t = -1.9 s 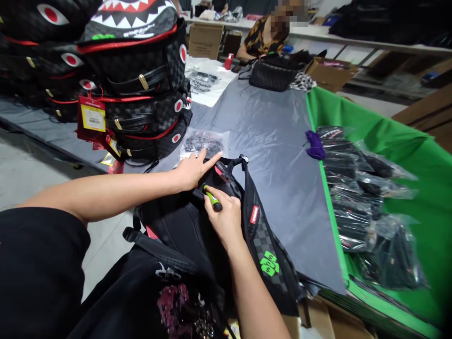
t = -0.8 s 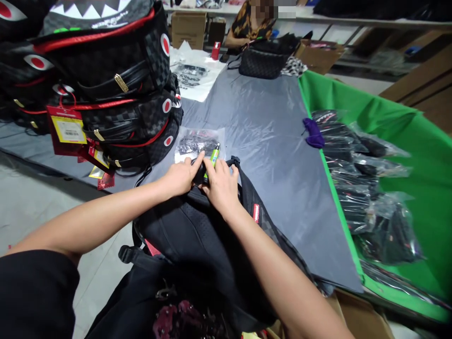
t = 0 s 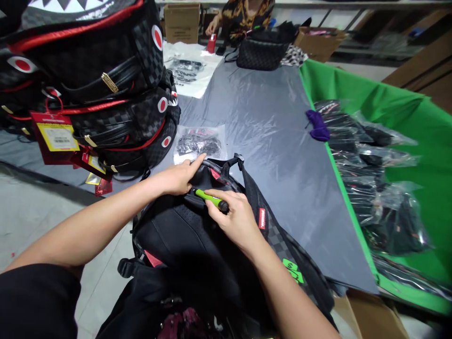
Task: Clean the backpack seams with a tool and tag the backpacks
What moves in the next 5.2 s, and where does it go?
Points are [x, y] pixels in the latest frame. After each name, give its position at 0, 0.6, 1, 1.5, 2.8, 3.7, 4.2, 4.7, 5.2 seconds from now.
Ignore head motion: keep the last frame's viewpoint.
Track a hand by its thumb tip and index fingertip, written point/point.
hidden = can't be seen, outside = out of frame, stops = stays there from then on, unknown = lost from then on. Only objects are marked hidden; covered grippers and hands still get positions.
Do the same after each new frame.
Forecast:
green pen-shaped tool with black ends: [210, 199] [207, 200] [206, 199] [206, 198] [202, 198] [202, 199] [232, 172] [251, 155] [243, 162]
black checkered shark backpack: [208, 240] [206, 240] [204, 239] [204, 238] [203, 235] [197, 242] [204, 234] [204, 218] [200, 222]
clear plastic bag of tags: [201, 144] [201, 144] [201, 144] [201, 144] [201, 144] [201, 144] [197, 147] [229, 144] [228, 139]
left hand: [191, 185]/[204, 154] [189, 185]/[203, 154] [188, 185]/[203, 155] [188, 185]/[204, 155] [190, 184]/[204, 155] [187, 185]/[202, 156] [152, 215]/[165, 184] [162, 196]/[168, 168] [167, 191]/[175, 161]
right hand: [208, 201]/[203, 193] [204, 200]/[200, 193] [202, 200]/[196, 193] [203, 201]/[199, 193] [201, 201]/[197, 194] [199, 203]/[194, 196] [215, 162]/[202, 154] [247, 155]/[243, 144] [222, 158]/[224, 156]

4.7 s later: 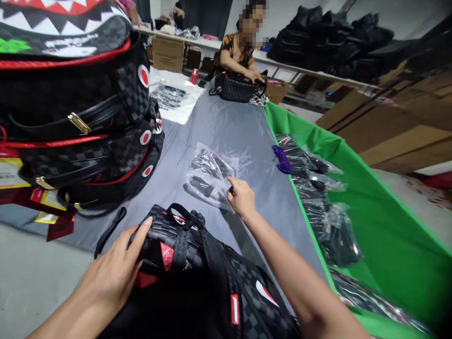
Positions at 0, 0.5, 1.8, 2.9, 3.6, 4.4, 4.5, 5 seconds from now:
green pen-shaped tool with black ends: [232, 190] [225, 196] hidden [152, 259] [149, 258] [243, 277] [237, 275] [219, 270]
black checkered shark backpack: [187, 287] [184, 291] [182, 302] [176, 299] [174, 295] [173, 290] [175, 292] [169, 299]
small black and purple tag: hidden hidden [196, 250] [177, 248] [172, 249] [184, 241] [183, 247] [154, 254]
left hand: [137, 252]/[147, 220] [144, 243]/[156, 208] [146, 241]/[159, 202] [147, 237]/[161, 200] [148, 237]/[160, 200] [146, 238]/[159, 201] [147, 240]/[160, 202] [130, 272]/[132, 227]
right hand: [228, 190]/[224, 178] [204, 190]/[206, 187] [197, 256]/[194, 249] [156, 259]/[155, 258] [153, 260]/[149, 258] [195, 246]/[198, 245] [190, 250]/[192, 251] [167, 258]/[164, 262]

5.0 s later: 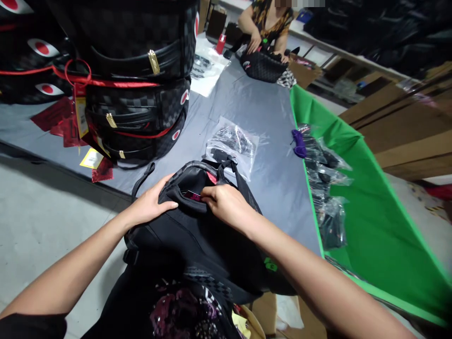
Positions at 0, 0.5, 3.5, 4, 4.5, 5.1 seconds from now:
green pen-shaped tool with black ends: [252, 208] [238, 206] hidden [252, 230] [262, 247] [280, 274]
black checkered shark backpack: [201, 231] [203, 239] [300, 115] stops
black checkered shark backpack: [127, 36] [127, 36] outside [176, 120] [206, 230] [200, 221]
left hand: [177, 204]/[174, 174] [179, 202]/[176, 177] outside unknown

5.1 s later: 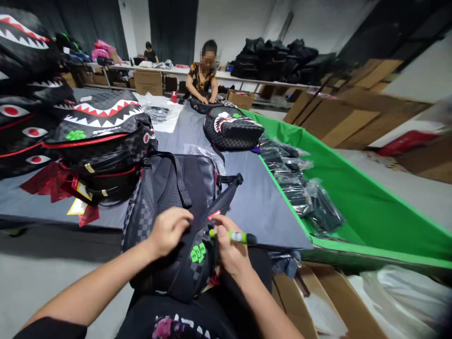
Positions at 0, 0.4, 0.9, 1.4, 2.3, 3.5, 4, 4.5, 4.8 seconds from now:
green pen-shaped tool with black ends: [232, 236] [222, 236] [234, 232] [229, 204] [225, 199] [225, 200] [226, 201] [231, 219] [278, 229]
black checkered shark backpack: [173, 221] [187, 209] [187, 207] [182, 204] [180, 198] [179, 199] [179, 208] [179, 215] [200, 202]
left hand: [189, 218]/[194, 218] [222, 192]/[213, 187] [216, 181]/[206, 179] [209, 194]/[205, 199] [208, 196]/[203, 199] [207, 196]/[204, 199] [209, 194]/[205, 197] [212, 182]/[199, 182] [233, 184]/[211, 186]
right hand: [211, 224]/[204, 219] [205, 227]/[207, 216] [220, 222]/[224, 216] [219, 196]/[217, 201] [214, 193]/[214, 200] [214, 194]/[213, 200] [214, 195]/[214, 201] [218, 205]/[219, 195] [234, 210]/[231, 196]

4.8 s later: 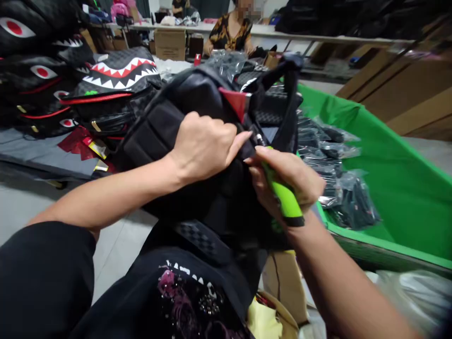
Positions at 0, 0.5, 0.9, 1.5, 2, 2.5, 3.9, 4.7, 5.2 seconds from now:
green pen-shaped tool with black ends: [281, 188] [219, 186] [220, 196] [222, 174] [215, 174] [211, 171] [209, 170] [204, 171] [200, 171]
black checkered shark backpack: [205, 160] [195, 209] [194, 211] [196, 207] [193, 199] [192, 195] [189, 193] [192, 195] [198, 198]
left hand: [241, 141]/[219, 147] [199, 156]/[203, 144] [205, 174]/[217, 140] [205, 169]/[218, 145] [203, 164]/[217, 143] [203, 163]/[215, 142] [200, 162]/[213, 143] [188, 169]/[199, 134] [182, 166]/[200, 140]
right hand: [239, 170]/[238, 156] [207, 175]/[202, 163] [208, 191]/[207, 176] [210, 174]/[206, 173] [209, 177]/[206, 173] [208, 174]/[201, 171] [203, 169]/[202, 171] [198, 169]/[197, 169] [194, 170]/[193, 169]

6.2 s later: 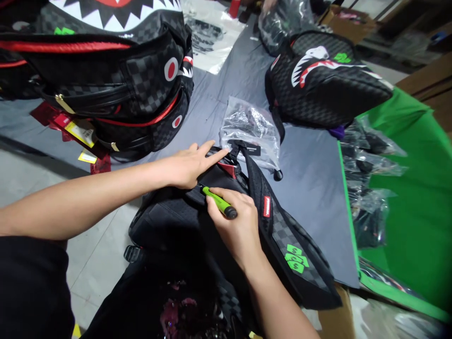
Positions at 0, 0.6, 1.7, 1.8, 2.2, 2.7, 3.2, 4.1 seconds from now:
green pen-shaped tool with black ends: [220, 202] [215, 198] [216, 198] [219, 200] [218, 197] [301, 156] [254, 146] [227, 194]
black checkered shark backpack: [212, 234] [209, 234] [208, 238] [207, 237] [203, 237] [206, 230] [214, 213] [203, 250]
small black and purple tag: [251, 149] [251, 149] [251, 149] [251, 149] [251, 149] [251, 149] [242, 143] [208, 194]
left hand: [193, 181]/[228, 148] [195, 183]/[228, 147] [192, 177]/[226, 149] [192, 177]/[226, 149] [191, 177]/[224, 150] [192, 174]/[228, 147] [193, 172]/[228, 145] [192, 188]/[191, 147]
right hand: [208, 196]/[206, 190] [205, 197]/[200, 188] [207, 192]/[206, 192] [208, 191]/[206, 193] [208, 191]/[205, 192] [281, 155]/[269, 147] [256, 151]/[252, 149] [226, 198]/[214, 199]

